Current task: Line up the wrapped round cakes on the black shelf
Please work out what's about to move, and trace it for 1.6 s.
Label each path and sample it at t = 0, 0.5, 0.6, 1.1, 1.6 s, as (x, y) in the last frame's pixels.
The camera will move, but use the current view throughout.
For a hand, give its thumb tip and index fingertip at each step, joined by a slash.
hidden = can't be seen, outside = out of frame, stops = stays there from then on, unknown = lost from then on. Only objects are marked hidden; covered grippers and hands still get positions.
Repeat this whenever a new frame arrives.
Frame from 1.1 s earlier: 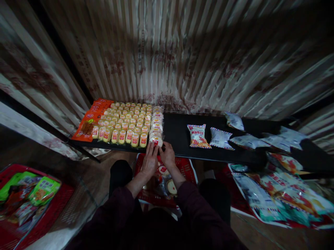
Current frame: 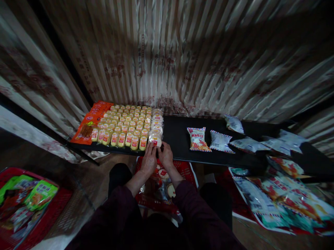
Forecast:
left hand: (153, 155)/(156, 146) (152, 157)/(156, 148) (152, 159)/(156, 149) (152, 161)/(157, 152) (152, 163)/(157, 155)
right hand: (159, 147)/(160, 143) (159, 149)/(161, 142) (159, 149)/(161, 142) (159, 151)/(162, 143) (160, 155)/(163, 146)

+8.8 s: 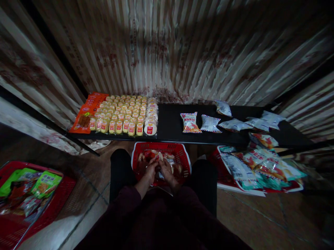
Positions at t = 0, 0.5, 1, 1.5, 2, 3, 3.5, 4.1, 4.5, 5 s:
wrapped round cake with red label: (158, 158) (161, 159) (162, 156) (164, 150) (166, 141) (153, 132) (152, 131) stops
left hand: (159, 164)/(158, 159) (159, 163)/(157, 158) (157, 160)/(158, 158) (157, 155)/(160, 152) (158, 146)/(161, 142) (150, 140)/(151, 133) (150, 142)/(152, 133) stops
right hand: (159, 160)/(159, 159) (163, 160)/(162, 158) (166, 158)/(165, 156) (170, 153)/(168, 150) (171, 143)/(169, 141) (158, 134)/(157, 132) (157, 133)/(156, 131) stops

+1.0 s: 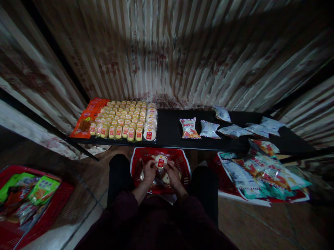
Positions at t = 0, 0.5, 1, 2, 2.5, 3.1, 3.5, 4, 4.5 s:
wrapped round cake with red label: (161, 162) (163, 156) (164, 146) (152, 137) (151, 136) (151, 135) stops
left hand: (155, 166)/(156, 164) (156, 161)/(159, 158) (157, 152)/(160, 147) (149, 145)/(149, 138) stops
right hand: (165, 164)/(164, 162) (168, 159)/(167, 156) (169, 149)/(168, 146) (157, 139)/(156, 137) (155, 138)/(155, 136) stops

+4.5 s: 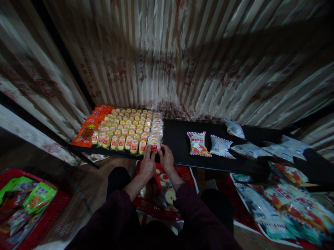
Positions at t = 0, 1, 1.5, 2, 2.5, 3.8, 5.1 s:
right hand: (160, 150)/(159, 147) (159, 151)/(160, 144) (160, 152)/(162, 145) (160, 151)/(159, 143) (159, 152)/(161, 145) (160, 150)/(160, 146) (159, 136)/(162, 132)

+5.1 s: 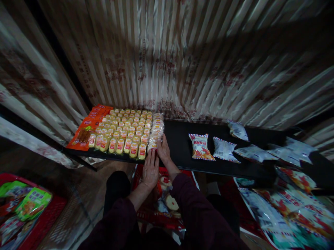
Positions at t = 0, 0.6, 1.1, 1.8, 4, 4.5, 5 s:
wrapped round cake with red label: hidden hidden hidden hidden (159, 189) (160, 198) (159, 194)
left hand: (155, 165)/(159, 155) (155, 165)/(158, 154) (154, 168)/(159, 157) (161, 185)/(165, 174) (156, 192)/(153, 187) (159, 199)/(158, 193) (156, 197)/(154, 195)
right hand: (159, 139)/(163, 134) (160, 143)/(166, 137) (161, 146)/(165, 140) (169, 164)/(166, 157) (167, 192)/(167, 192) (164, 189)/(163, 190) (163, 193)/(163, 189)

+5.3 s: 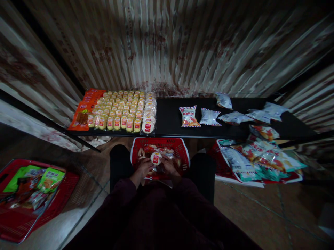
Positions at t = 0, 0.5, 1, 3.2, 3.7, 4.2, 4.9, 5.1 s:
wrapped round cake with red label: (156, 158) (157, 156) (160, 153) (161, 149) (162, 146) (164, 145) (168, 141) (168, 139)
left hand: (154, 161)/(152, 160) (155, 159)/(153, 158) (156, 157)/(154, 151) (157, 145)/(161, 146) (159, 141)/(163, 143) (160, 140)/(165, 143) (167, 145)/(163, 137) (165, 145)/(163, 136)
right hand: (160, 157)/(160, 156) (161, 157)/(160, 155) (165, 153)/(164, 150) (169, 152)/(166, 145) (170, 150)/(166, 147) (172, 150)/(167, 145) (172, 147)/(170, 143) (174, 146)/(171, 142)

